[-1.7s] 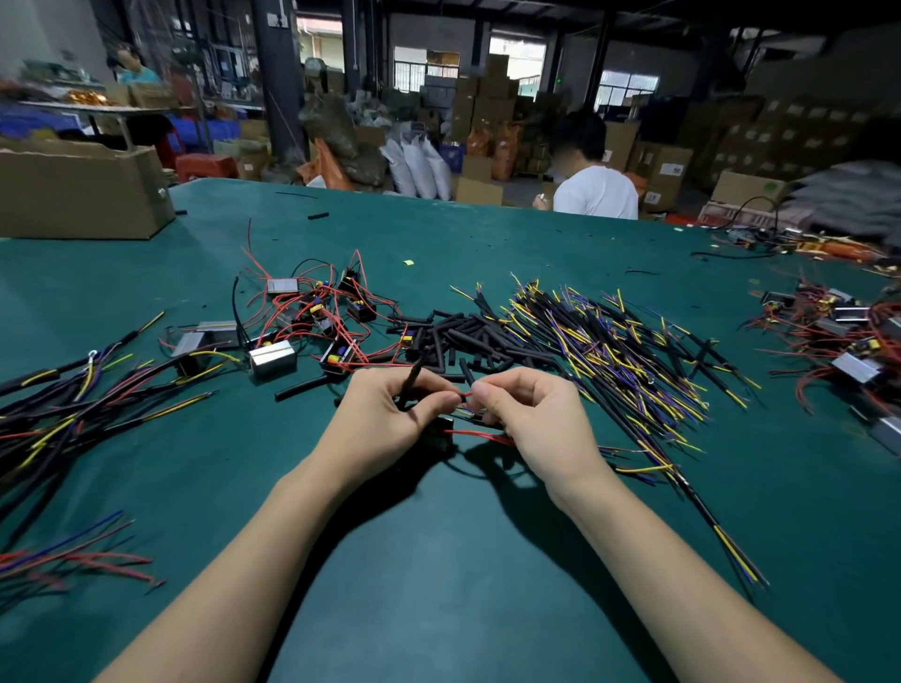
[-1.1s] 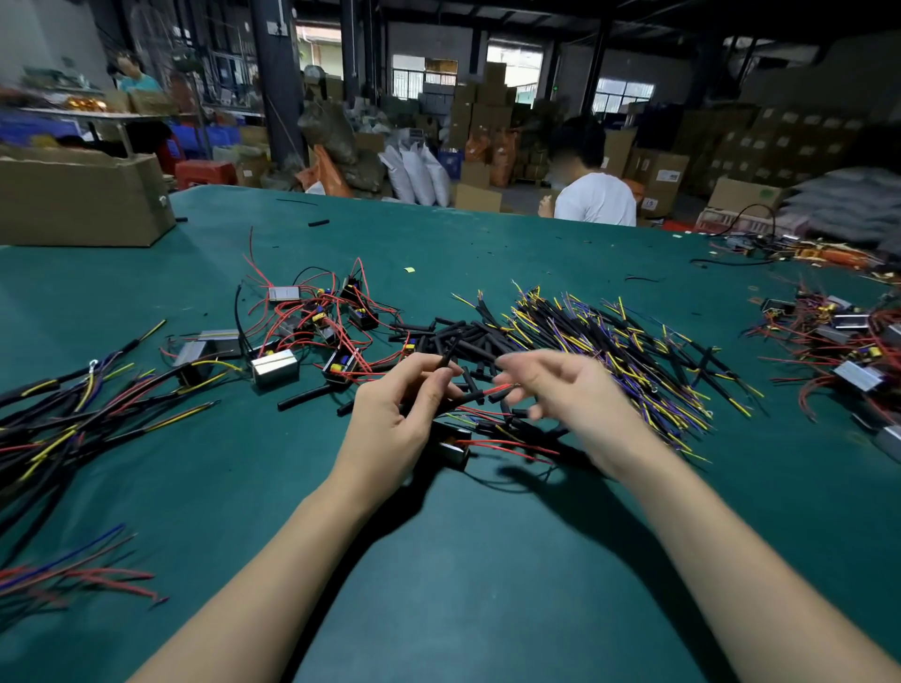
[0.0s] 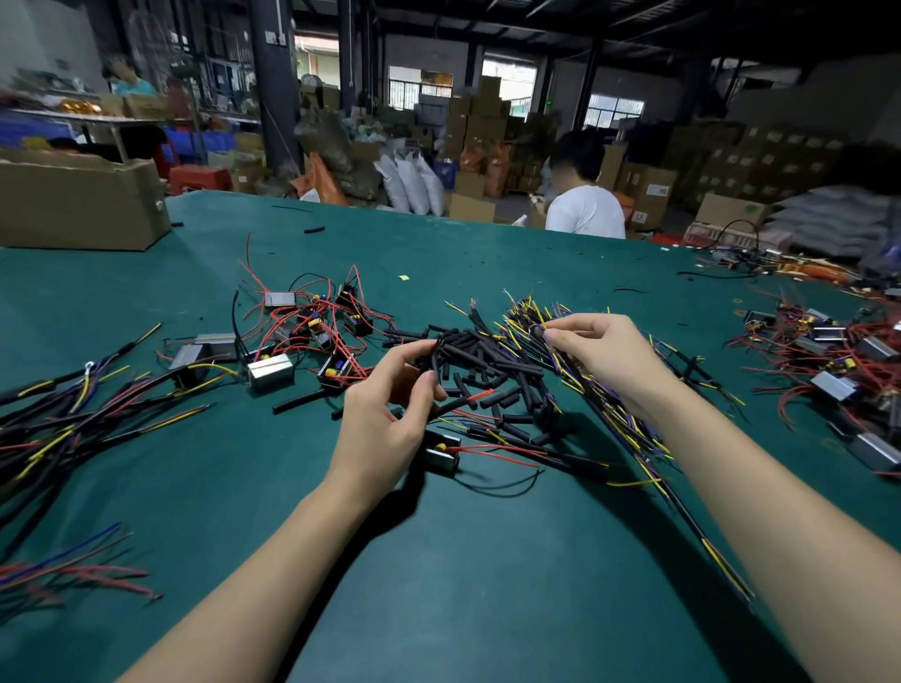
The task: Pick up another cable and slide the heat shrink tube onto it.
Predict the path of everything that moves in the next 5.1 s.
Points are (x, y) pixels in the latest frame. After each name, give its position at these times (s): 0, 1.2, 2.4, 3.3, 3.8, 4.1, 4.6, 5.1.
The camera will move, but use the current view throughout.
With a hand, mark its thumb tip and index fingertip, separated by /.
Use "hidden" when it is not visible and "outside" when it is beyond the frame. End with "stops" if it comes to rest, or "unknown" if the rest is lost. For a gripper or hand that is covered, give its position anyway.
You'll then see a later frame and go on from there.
black driver modules with red wires: (439, 451) (437, 451) (435, 471) stops
black cable with yellow and purple leads: (645, 462) (641, 463) (523, 424) (519, 420) (522, 420) (526, 416) (514, 418) (543, 427)
left hand: (430, 375)/(440, 344) (431, 374)/(445, 347) (467, 381)/(464, 396) (463, 369)/(465, 358) (455, 354)/(462, 367) (463, 362)/(469, 368) stops
right hand: (544, 333)/(538, 331) (538, 352)/(536, 351) (477, 368)/(475, 373) (479, 347)/(472, 354) (470, 352)/(462, 354) (473, 357)/(476, 363) (469, 357)/(473, 367) (470, 359)/(467, 359)

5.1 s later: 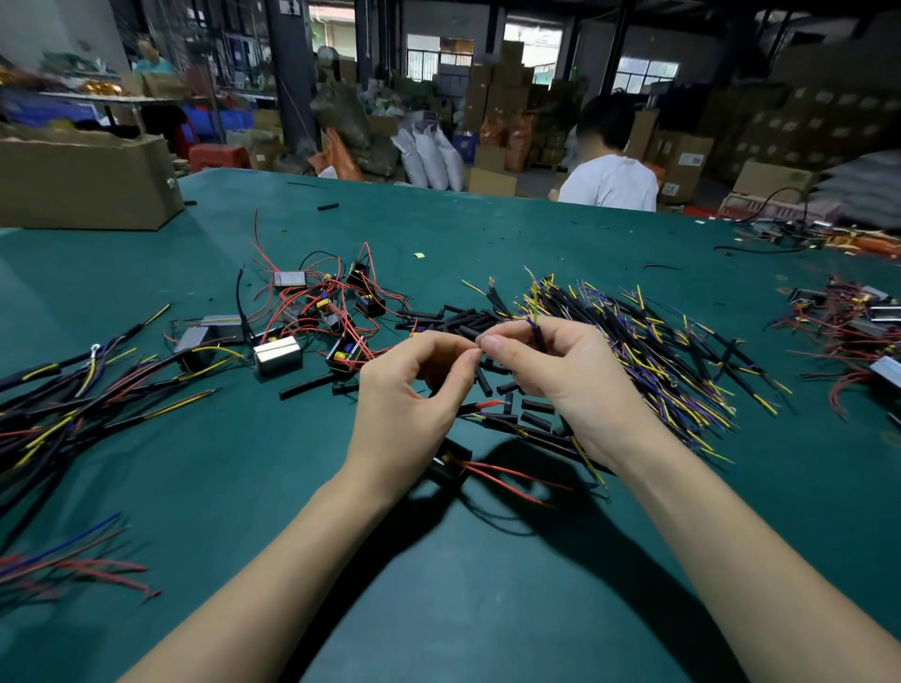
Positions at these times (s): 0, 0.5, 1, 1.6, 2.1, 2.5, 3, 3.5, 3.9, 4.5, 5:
black cable with yellow and purple leads: (566, 420) (560, 409) (561, 350) (556, 353) (632, 425) (638, 419) (555, 412) (549, 417) (501, 344) (519, 356) (562, 444)
left hand: (475, 352)/(482, 355) (467, 351)/(473, 357) (471, 349)/(482, 356) (460, 345)/(469, 349) (482, 361)/(493, 351) (485, 356)/(492, 358) (467, 338)/(477, 343) (464, 334)/(478, 338) (461, 333)/(475, 337) (473, 354)/(485, 363) (481, 355)/(479, 358)
right hand: (486, 344)/(482, 344) (510, 319)/(517, 334) (480, 354)/(475, 345) (476, 365)/(482, 347) (490, 367)/(508, 350) (477, 373)/(486, 354) (485, 342)/(486, 354) (481, 343)/(475, 339) (479, 343)/(479, 343) (485, 348)/(483, 351) (478, 335)/(475, 343)

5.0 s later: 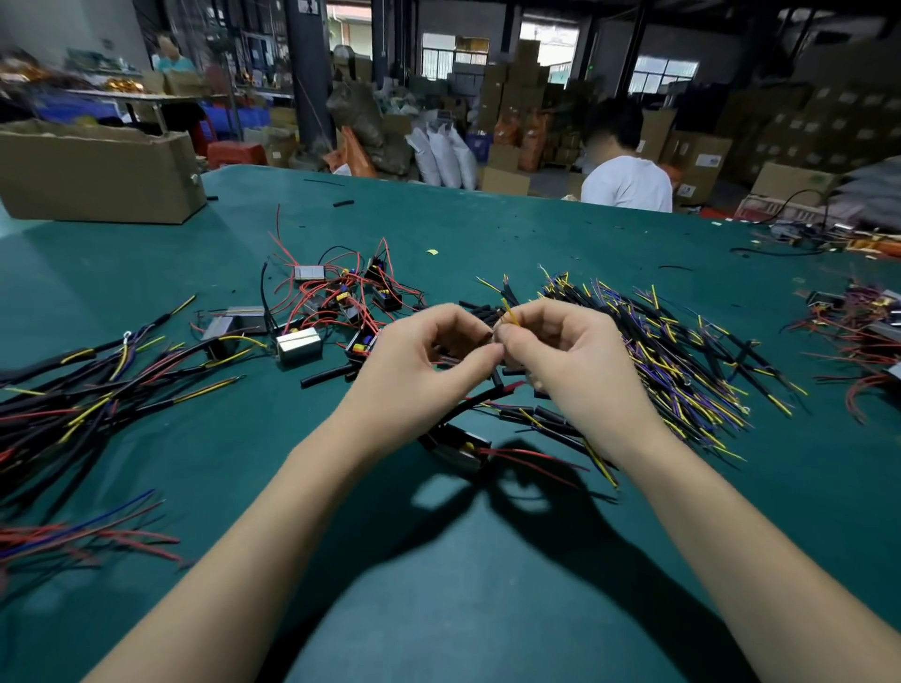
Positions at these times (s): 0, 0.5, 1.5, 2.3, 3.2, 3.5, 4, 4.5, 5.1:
black driver modules with red wires: (458, 445) (444, 451) (444, 476) (449, 481) (435, 496) (435, 494) (434, 491) (432, 496) (424, 474)
black cable with yellow and purple leads: (577, 434) (530, 364) (538, 357) (585, 435) (513, 341) (510, 342) (522, 345) (536, 358) (570, 408)
left hand: (498, 347)/(497, 349) (469, 351)/(481, 365) (496, 359)/(496, 349) (488, 357)/(475, 363) (498, 361)/(490, 353) (489, 353)/(493, 364) (499, 360)/(496, 354) (483, 353)/(468, 363) (484, 340)/(486, 356)
right hand: (496, 328)/(494, 335) (489, 348)/(481, 351) (498, 343)/(493, 348) (499, 353)/(499, 371) (495, 344)/(491, 355) (497, 346)/(493, 356) (500, 345)/(495, 352) (495, 350)/(492, 363) (504, 335)/(497, 335)

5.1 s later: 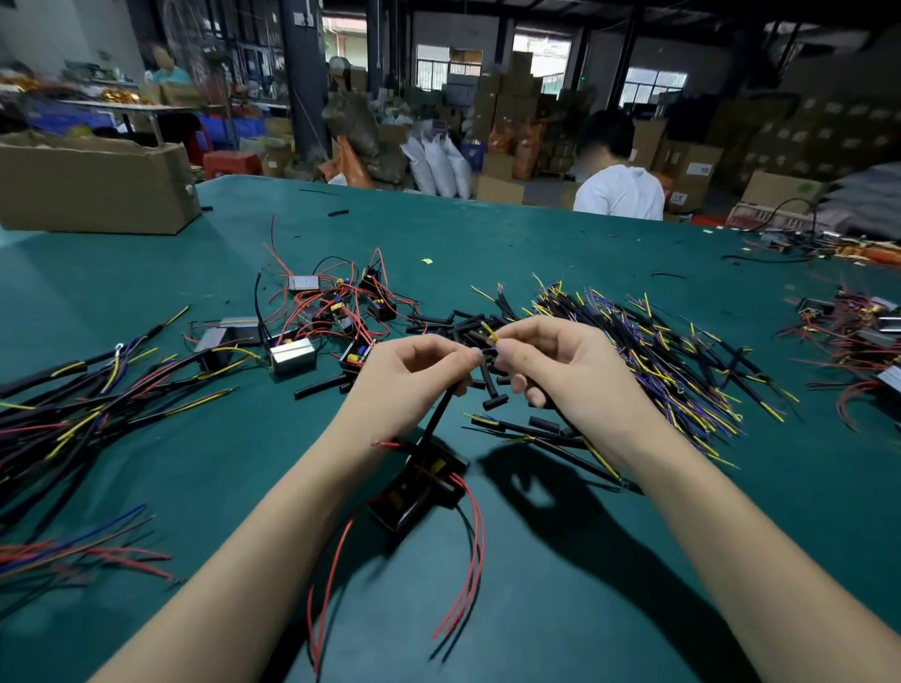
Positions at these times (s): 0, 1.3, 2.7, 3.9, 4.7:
black driver modules with red wires: (418, 486) (425, 483) (429, 467) (429, 461) (444, 456)
black cable with yellow and purple leads: (563, 418) (542, 411) (583, 420) (570, 414) (580, 417)
left hand: (478, 351)/(479, 367) (478, 339)/(496, 359) (408, 367)/(407, 375) (470, 350)/(466, 355) (482, 345)/(489, 354)
right hand: (497, 346)/(490, 346) (493, 331)/(482, 339) (506, 339)/(506, 355) (508, 338)/(509, 352) (512, 342)/(519, 356)

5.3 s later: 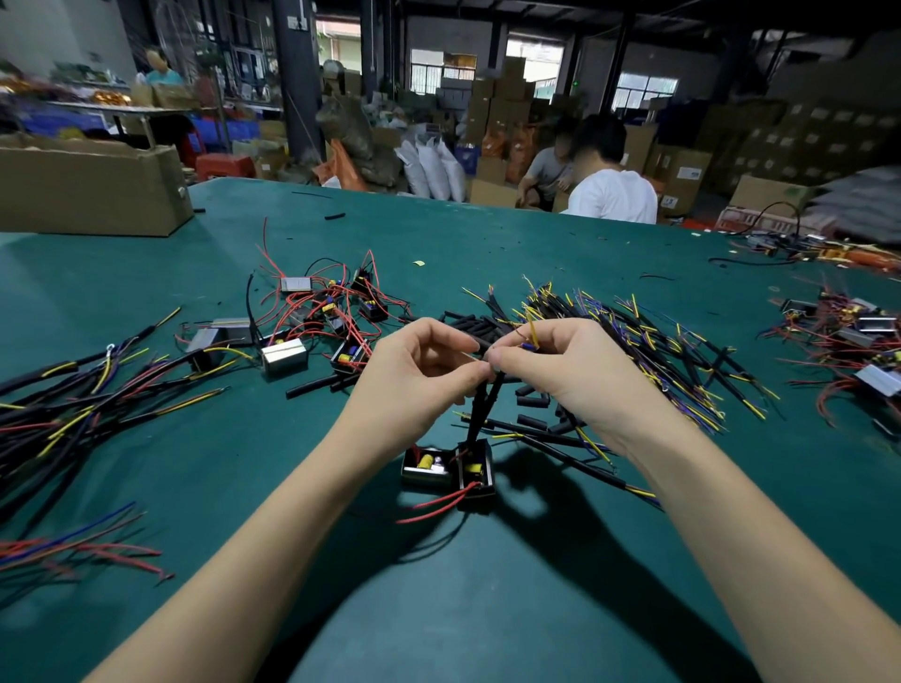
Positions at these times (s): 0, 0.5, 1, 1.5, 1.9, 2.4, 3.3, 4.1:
black driver modules with red wires: (450, 469) (438, 470) (432, 472) (434, 473) (429, 477) (423, 481) (430, 450) (433, 458)
black cable with yellow and purple leads: (577, 427) (564, 423) (571, 427) (561, 420) (567, 425) (596, 447) (556, 418) (586, 471)
left hand: (485, 369)/(475, 352) (479, 375)/(481, 382) (483, 369)/(475, 377) (478, 372)/(484, 378) (477, 366)/(480, 379) (478, 377)/(475, 389) (477, 349)/(485, 346) (475, 348)/(485, 360)
right hand: (487, 353)/(487, 362) (484, 359)/(507, 370) (483, 358)/(493, 378) (495, 369)/(505, 386) (480, 358)/(480, 370) (483, 370)/(484, 386) (486, 351)/(482, 356) (482, 352)/(490, 358)

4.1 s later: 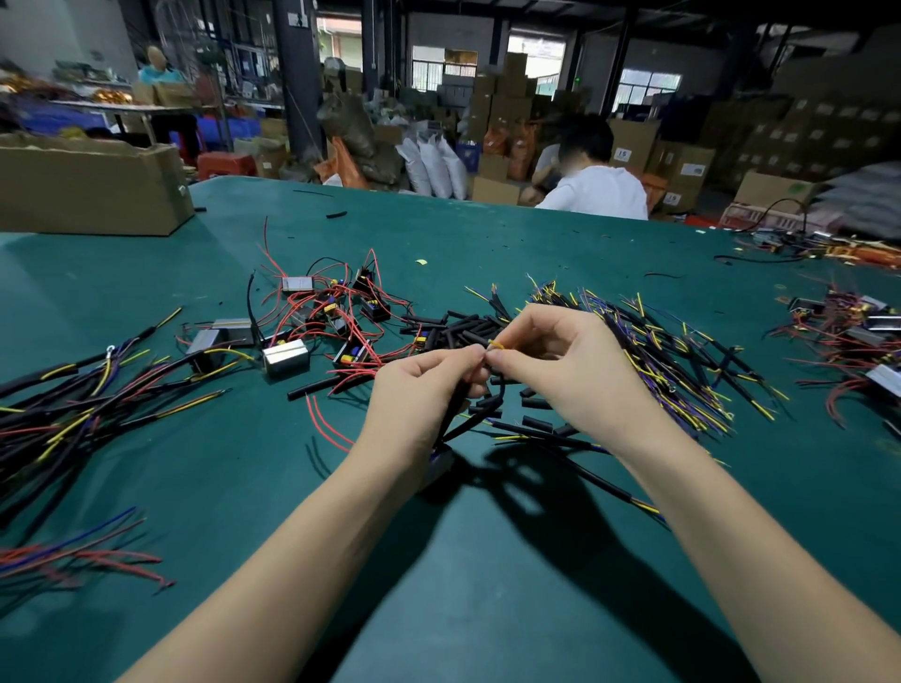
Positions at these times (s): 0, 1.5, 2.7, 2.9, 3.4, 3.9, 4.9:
black driver modules with red wires: (438, 462) hidden hidden hidden (399, 480) (396, 479) (391, 476)
left hand: (480, 350)/(491, 362) (477, 386)/(469, 388) (487, 386)/(484, 377) (483, 383)/(491, 376) (486, 386)/(490, 400) (480, 381)/(469, 379) (482, 374)/(487, 389)
right hand: (487, 354)/(496, 360) (488, 378)/(490, 386) (492, 371)/(494, 381) (490, 372)/(492, 382) (486, 370)/(487, 374) (490, 371)/(490, 380) (499, 384)/(486, 384)

